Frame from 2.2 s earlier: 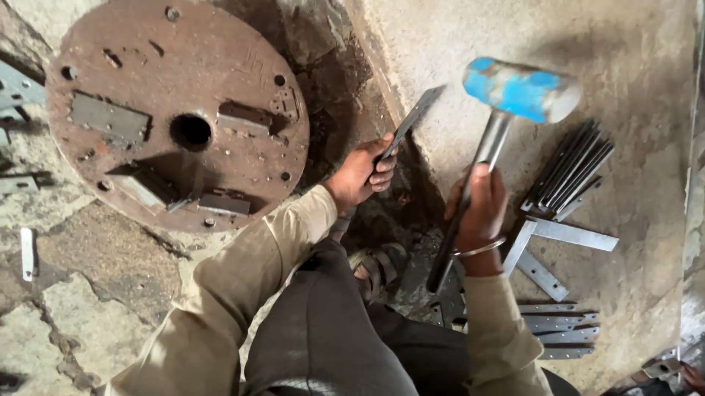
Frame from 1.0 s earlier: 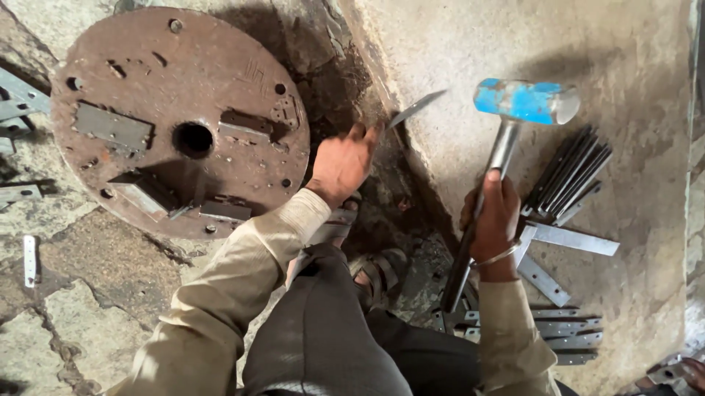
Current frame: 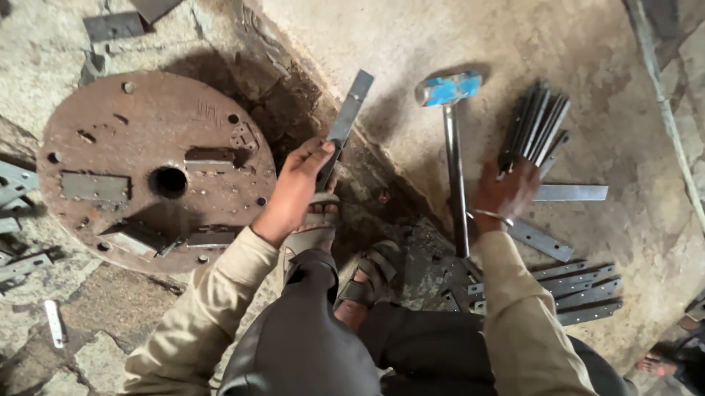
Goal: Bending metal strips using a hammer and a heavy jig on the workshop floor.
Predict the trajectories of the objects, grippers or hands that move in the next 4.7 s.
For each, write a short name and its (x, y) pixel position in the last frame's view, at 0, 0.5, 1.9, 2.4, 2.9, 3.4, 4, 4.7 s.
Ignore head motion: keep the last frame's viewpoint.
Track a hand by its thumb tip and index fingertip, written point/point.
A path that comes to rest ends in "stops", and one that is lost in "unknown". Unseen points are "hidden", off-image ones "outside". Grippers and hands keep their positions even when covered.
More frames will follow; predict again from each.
flat metal strip with holes: (346, 119) (519, 147) outside outside outside outside outside outside
steel try square: (554, 192) (561, 230) outside outside outside outside outside outside
left hand: (328, 146)/(335, 157) (508, 196)/(499, 185) outside/(677, 325) (694, 346)/(658, 318) (693, 358)/(664, 318) (694, 366)/(652, 307) outside/(685, 275) outside
right hand: (487, 163)/(514, 161) (507, 236)/(521, 234) (538, 385)/(584, 374) (525, 378)/(569, 368) (521, 379)/(562, 368) (510, 374)/(554, 366) (526, 376)/(571, 365) (524, 381)/(570, 369)

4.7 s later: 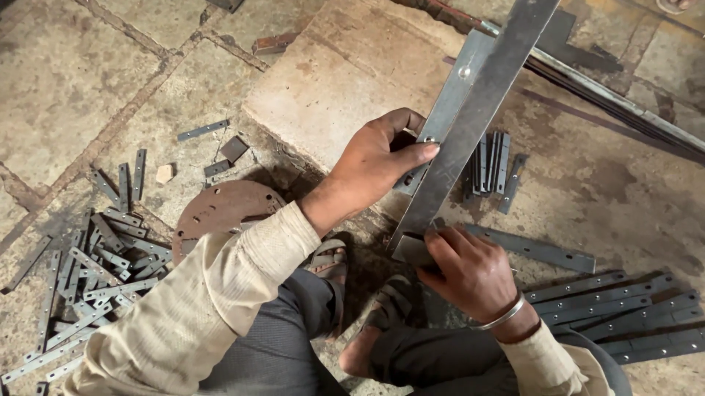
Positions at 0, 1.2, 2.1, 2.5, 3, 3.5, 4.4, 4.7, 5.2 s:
flat metal strip with holes: (446, 110) (437, 116) (443, 114) (445, 113) (447, 114) (433, 112) (414, 97) (408, 95) (349, 122)
steel try square: (464, 132) (466, 125) (470, 125) (473, 123) (473, 124) (474, 125) (510, 187) (515, 189) (519, 169)
left hand: (435, 152)/(428, 139) (427, 158)/(421, 149) (427, 154)/(423, 152) (430, 152)/(429, 134) (426, 154)/(428, 132) (418, 150)/(426, 130) (406, 97)/(429, 107) (397, 92)/(426, 108) (337, 140)/(352, 140)
right hand: (422, 272)/(429, 237) (414, 277)/(421, 241) (413, 274)/(421, 241) (415, 274)/(425, 242) (417, 276)/(426, 243) (418, 273)/(427, 242) (481, 231)/(495, 218) (490, 235)/(504, 221) (444, 211)/(461, 199)

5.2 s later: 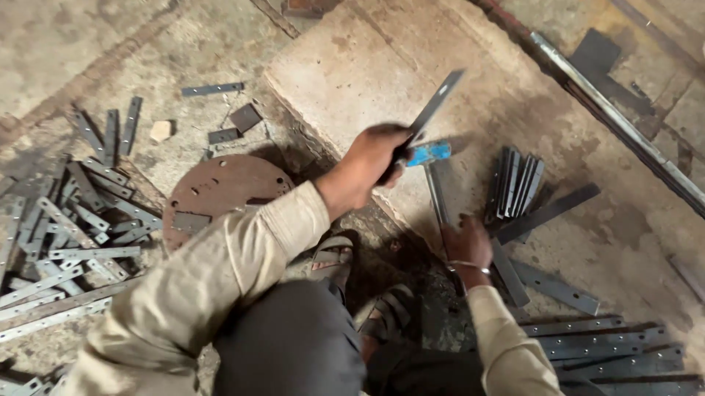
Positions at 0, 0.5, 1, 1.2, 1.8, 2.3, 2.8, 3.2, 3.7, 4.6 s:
blue-headed hammer: (435, 192) (408, 152) (359, 128) (380, 117) (354, 136) (395, 142) (416, 148) stops
flat metal strip with holes: (424, 121) (367, 155) (368, 146) (370, 151) (369, 161) (368, 159) (367, 164) (372, 163) (377, 144) (374, 139)
steel try square: (527, 222) (527, 222) (527, 222) (527, 222) (527, 222) (527, 222) (527, 222) (542, 205) (493, 148) (402, 128)
left hand: (406, 136)/(418, 140) (359, 170)/(355, 187) (345, 176)/(345, 171) (346, 178)/(346, 172) (348, 183)/(348, 178) (345, 186)/(344, 178) (359, 170)/(375, 179) (367, 170)/(378, 177) (372, 165)/(380, 168) (370, 166)/(364, 178)
right hand: (446, 225)/(464, 218) (431, 200)/(443, 205) (407, 194)/(411, 208) (415, 181)/(416, 188) (405, 178)/(413, 190) (424, 178)/(432, 194) (481, 190)/(502, 191) (507, 252)/(529, 240) (457, 218)/(473, 195) (399, 235)/(395, 208)

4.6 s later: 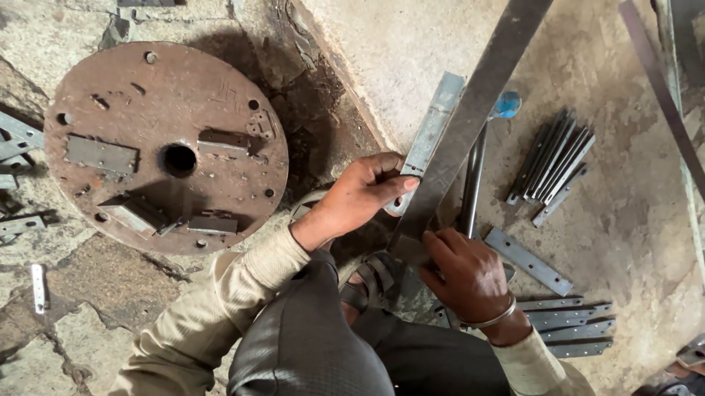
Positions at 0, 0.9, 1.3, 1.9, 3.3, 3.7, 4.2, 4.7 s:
blue-headed hammer: (476, 163) (476, 163) (476, 163) (476, 163) (476, 163) (476, 163) (476, 163) (484, 149)
flat metal strip with holes: (427, 141) (433, 143) (433, 141) (435, 141) (369, 106) (373, 101) (400, 162) (394, 116)
steel try square: (465, 126) (473, 129) (466, 132) (458, 140) (543, 224) (536, 236) stops
left hand: (415, 184)/(398, 192) (417, 185)/(392, 192) (419, 185)/(408, 192) (421, 185)/(410, 191) (363, 108)/(374, 138) (379, 119)/(396, 143) (384, 161)/(367, 138) (375, 134)/(355, 148)
right hand: (423, 269)/(426, 236) (423, 269)/(428, 238) (425, 268)/(428, 237) (428, 268)/(431, 237) (513, 221)/(532, 228) (515, 193)/(522, 193) (431, 174)/(431, 165) (467, 173)/(498, 166)

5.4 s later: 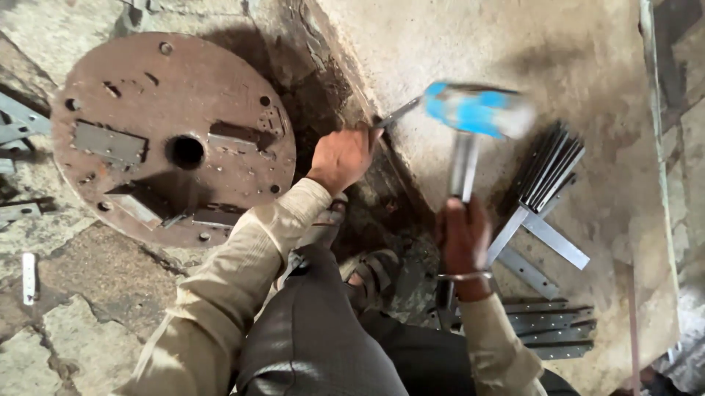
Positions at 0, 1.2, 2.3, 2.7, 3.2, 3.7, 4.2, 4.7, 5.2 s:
blue-headed hammer: (465, 154) (489, 176) (432, 147) (481, 149) (475, 149) stops
flat metal strip with holes: (397, 114) (396, 126) (386, 127) (381, 149) (396, 147) (404, 135) (409, 129) stops
steel try square: (540, 228) (540, 228) (540, 228) (540, 228) (541, 235) (476, 125) (434, 129) (436, 126) (444, 122)
left hand: (381, 135)/(362, 147) (377, 143)/(360, 151) (369, 143)/(354, 159) (371, 152)/(382, 164) (390, 159)/(395, 163) (400, 164)/(402, 170) (402, 165)/(397, 172) (404, 167)/(393, 174) (405, 170)/(394, 177)
right hand: (450, 198)/(446, 210) (502, 198)/(494, 185) (452, 188)/(451, 202) (475, 186)/(489, 190) (494, 233)/(510, 242) (443, 232)/(448, 216) (424, 259)/(426, 223) stops

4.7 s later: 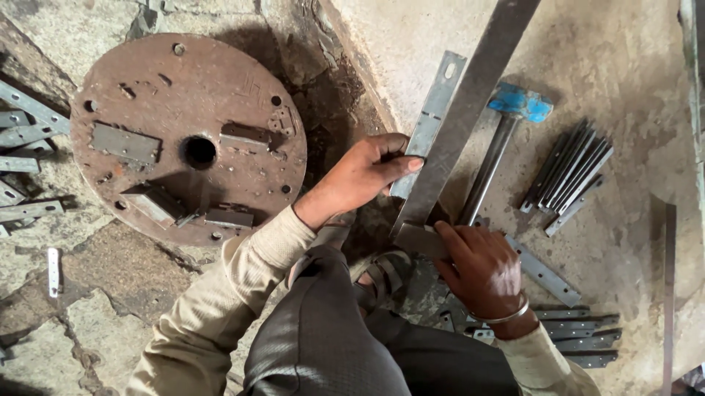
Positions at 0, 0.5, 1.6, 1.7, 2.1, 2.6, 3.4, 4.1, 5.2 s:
flat metal strip with holes: (428, 123) (431, 125) (434, 127) (433, 129) (418, 129) (419, 111) (430, 124) (425, 133) (225, 169)
steel try square: (457, 126) (465, 121) (464, 123) (472, 126) (593, 195) (571, 224) stops
left hand: (420, 166)/(408, 172) (421, 169)/(409, 176) (422, 164)/(417, 173) (419, 160)/(425, 167) (417, 158)/(426, 158) (416, 118)/(424, 126) (429, 153)/(438, 149) (402, 150)/(384, 151) (219, 206)/(213, 202)
right hand: (436, 259)/(438, 223) (436, 258)/(439, 224) (438, 257)/(441, 223) (444, 246)/(450, 219) (528, 211)/(546, 209) (523, 225)/(539, 234) (455, 153)/(445, 145) (456, 143)/(456, 138) (481, 166)/(499, 165)

